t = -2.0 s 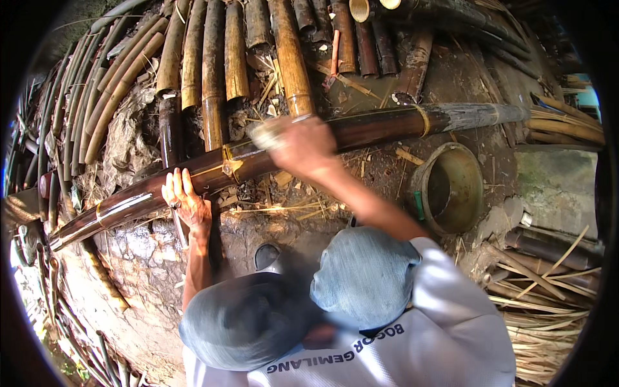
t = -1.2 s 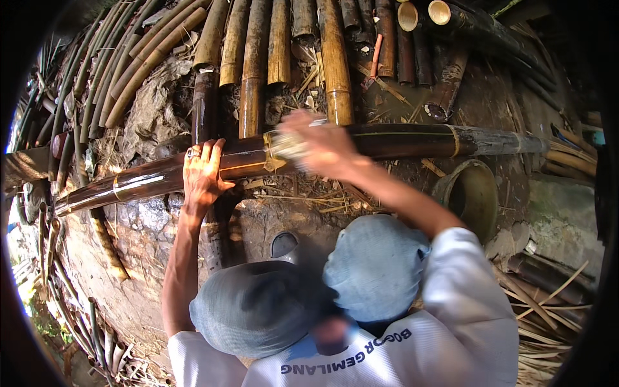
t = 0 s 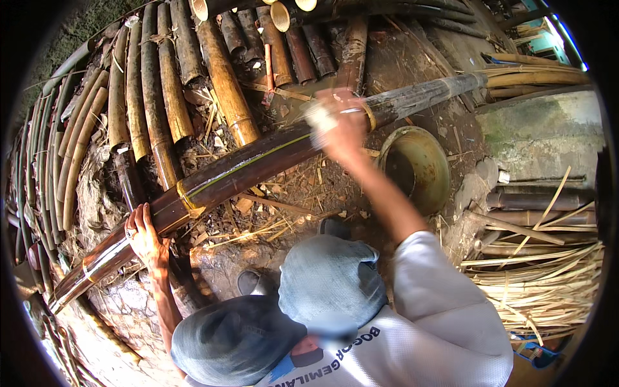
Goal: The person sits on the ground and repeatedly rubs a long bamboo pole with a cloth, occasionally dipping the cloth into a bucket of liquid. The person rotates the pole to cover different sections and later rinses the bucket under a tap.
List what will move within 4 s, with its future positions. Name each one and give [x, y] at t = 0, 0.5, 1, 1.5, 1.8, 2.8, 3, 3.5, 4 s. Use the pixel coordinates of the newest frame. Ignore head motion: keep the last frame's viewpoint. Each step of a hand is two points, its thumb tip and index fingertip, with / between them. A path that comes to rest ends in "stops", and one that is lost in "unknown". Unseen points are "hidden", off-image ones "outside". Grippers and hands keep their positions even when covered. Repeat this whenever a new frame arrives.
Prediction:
long dark bamboo pole: [247, 167] [252, 168] [261, 166] [264, 173] [263, 173] [237, 190] [246, 184] [243, 180] [261, 169]
whitish scrubbing cloth: [320, 120] [357, 100] [382, 93] [373, 97] [370, 96] [251, 159] [362, 117] [336, 125] [411, 147]
left hand: [167, 231]/[145, 201] [169, 240]/[146, 206] [172, 243]/[155, 198] [177, 248]/[158, 207] [176, 250]/[157, 207] [175, 241]/[158, 211] [180, 246]/[161, 209] [182, 241]/[161, 204] [178, 241]/[157, 202]
right hand: [318, 117]/[323, 101] [354, 106]/[361, 86] [375, 98]/[379, 86] [368, 108]/[371, 106] [361, 106]/[366, 95] [267, 162]/[265, 140] [353, 118]/[354, 101] [328, 126]/[330, 112] [410, 148]/[413, 143]

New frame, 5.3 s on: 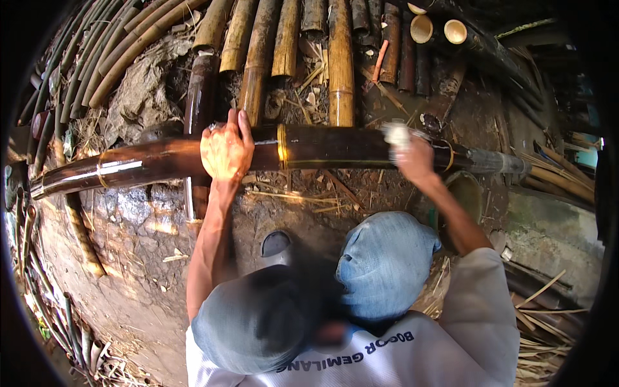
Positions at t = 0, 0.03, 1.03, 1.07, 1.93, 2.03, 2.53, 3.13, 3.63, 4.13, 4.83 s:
long dark bamboo pole: [309, 146] [309, 147] [312, 147] [313, 147] [305, 157] [329, 155] [300, 157] [352, 147] [339, 148] [252, 147] [316, 149]
whitish scrubbing cloth: [397, 136] [370, 138] [405, 135] [388, 132] [321, 146] [403, 142] [330, 158] [285, 137] [261, 135] [278, 139] [373, 138]
left hand: [243, 114]/[235, 112] [242, 113]/[235, 111] [243, 119]/[235, 107] [243, 119]/[235, 107] [242, 146]/[233, 125] [243, 148]/[233, 128] [233, 185]/[241, 137] [236, 170]/[246, 131] [237, 173]/[239, 125] stops
right hand: [391, 146]/[394, 129] [367, 147]/[369, 125] [395, 142]/[395, 132] [379, 141]/[377, 129] [334, 158]/[334, 139] [398, 151]/[404, 141] [344, 161]/[352, 138] [294, 152]/[293, 135] [289, 144]/[291, 124] [306, 150]/[303, 116] [368, 145]/[370, 131]

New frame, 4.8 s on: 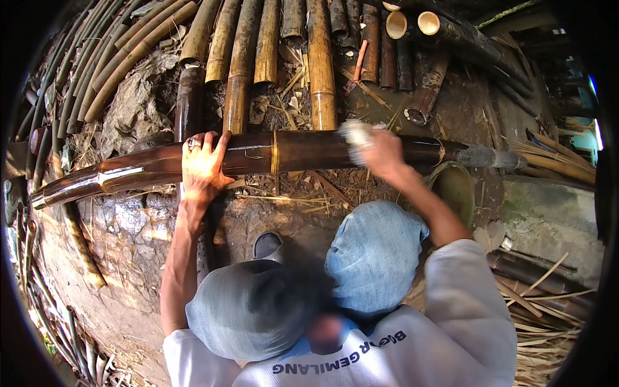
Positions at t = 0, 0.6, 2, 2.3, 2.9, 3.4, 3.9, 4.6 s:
long dark bamboo pole: [300, 151] [315, 162] [321, 123] [337, 117] [394, 127] [388, 124] [357, 122] [284, 126]
whitish scrubbing cloth: [356, 136] [406, 140] [462, 149] [415, 198] [348, 108] [434, 117] [411, 113] [335, 105]
left hand: [227, 179]/[227, 129] [211, 180]/[222, 152] [279, 102]/[281, 104] [275, 81]/[273, 90] [365, 72]/[360, 79] [361, 142]/[374, 100] [261, 149]/[277, 100] [223, 169]/[210, 114]
right hand: [351, 144]/[352, 130] [397, 146]/[404, 150] [454, 147]/[450, 150] [415, 197]/[421, 195] [346, 126]/[348, 105] [429, 117]/[437, 117] [402, 114]/[417, 112] [340, 119]/[352, 95]

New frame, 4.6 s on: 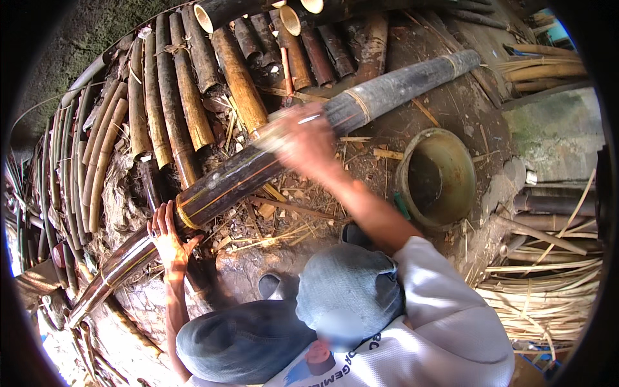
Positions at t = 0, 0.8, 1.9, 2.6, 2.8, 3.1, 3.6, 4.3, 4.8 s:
long dark bamboo pole: [237, 177] [232, 190] [238, 187] [202, 206] [235, 189] [240, 187] [238, 198] [229, 204] [235, 203]
whitish scrubbing cloth: [271, 135] [347, 107] [322, 119] [210, 198] [325, 127] [269, 154] [323, 127] [248, 170] [301, 138]
left hand: [203, 237]/[169, 201] [205, 235]/[176, 200] [200, 234]/[175, 203] [200, 224]/[181, 208] [195, 237]/[174, 203] [195, 237]/[177, 198] [202, 242]/[180, 205] [204, 247]/[178, 210] [206, 249]/[181, 211]
right hand: [283, 147]/[283, 117] [328, 124]/[336, 108] [305, 136]/[312, 118] [229, 197]/[217, 178] [321, 141]/[318, 120] [270, 164]/[271, 142] [316, 128]/[312, 108] [285, 167]/[300, 143] [296, 155]/[310, 149]

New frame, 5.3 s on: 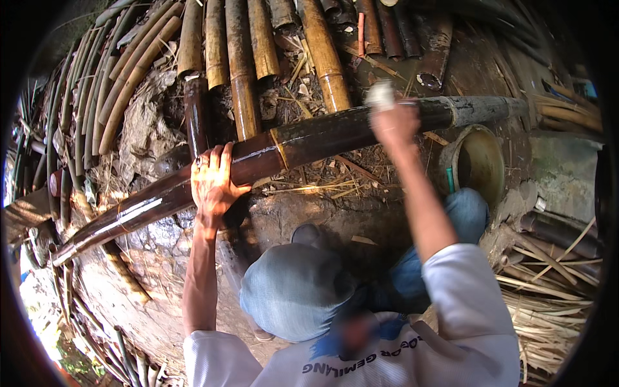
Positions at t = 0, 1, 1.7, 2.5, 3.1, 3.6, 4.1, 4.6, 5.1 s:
long dark bamboo pole: [290, 146] [296, 151] [308, 144] [301, 154] [307, 149] [302, 148] [302, 156] [302, 162] [304, 163]
whitish scrubbing cloth: [381, 96] [419, 97] [240, 157] [421, 102] [430, 100] [434, 105] [425, 108] [418, 111] [380, 115]
left hand: [245, 187]/[228, 143] [238, 184]/[233, 157] [245, 189]/[232, 158] [235, 201]/[216, 163] [219, 185]/[213, 168] [232, 195]/[215, 153] [234, 200]/[215, 163] [232, 200]/[216, 176] [229, 205]/[216, 183]
right hand: [371, 107]/[385, 105] [394, 104]/[405, 110] [259, 151]/[260, 134] [398, 106]/[405, 119] [410, 106]/[422, 109] [410, 104]/[420, 106] [408, 111]/[417, 113] [397, 118]/[407, 116] [377, 128]/[389, 122]

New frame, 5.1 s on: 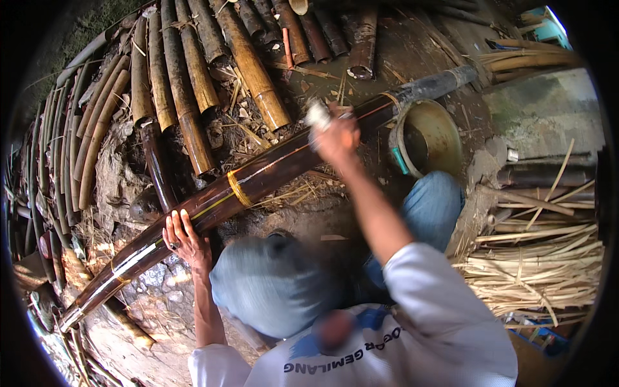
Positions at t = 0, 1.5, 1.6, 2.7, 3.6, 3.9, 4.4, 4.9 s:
long dark bamboo pole: [256, 178] [298, 153] [299, 147] [206, 154] [216, 138] [209, 145] [235, 131] [248, 118]
whitish scrubbing cloth: [317, 116] [373, 98] [361, 95] [221, 128] [322, 50] [225, 117] [173, 157] [188, 146]
left hand: [200, 233]/[182, 213] [294, 179]/[277, 132] [291, 180]/[277, 130] [200, 189]/[173, 151] [191, 180]/[162, 144] [187, 183]/[162, 145] [195, 189]/[176, 148] [188, 187]/[165, 148]
right hand: [317, 129]/[329, 120] [353, 108]/[370, 96] [352, 106]/[372, 94] [228, 141]/[227, 114] [311, 60]/[318, 49] [237, 117]/[238, 99] [187, 165]/[180, 139] [208, 145]/[209, 122]

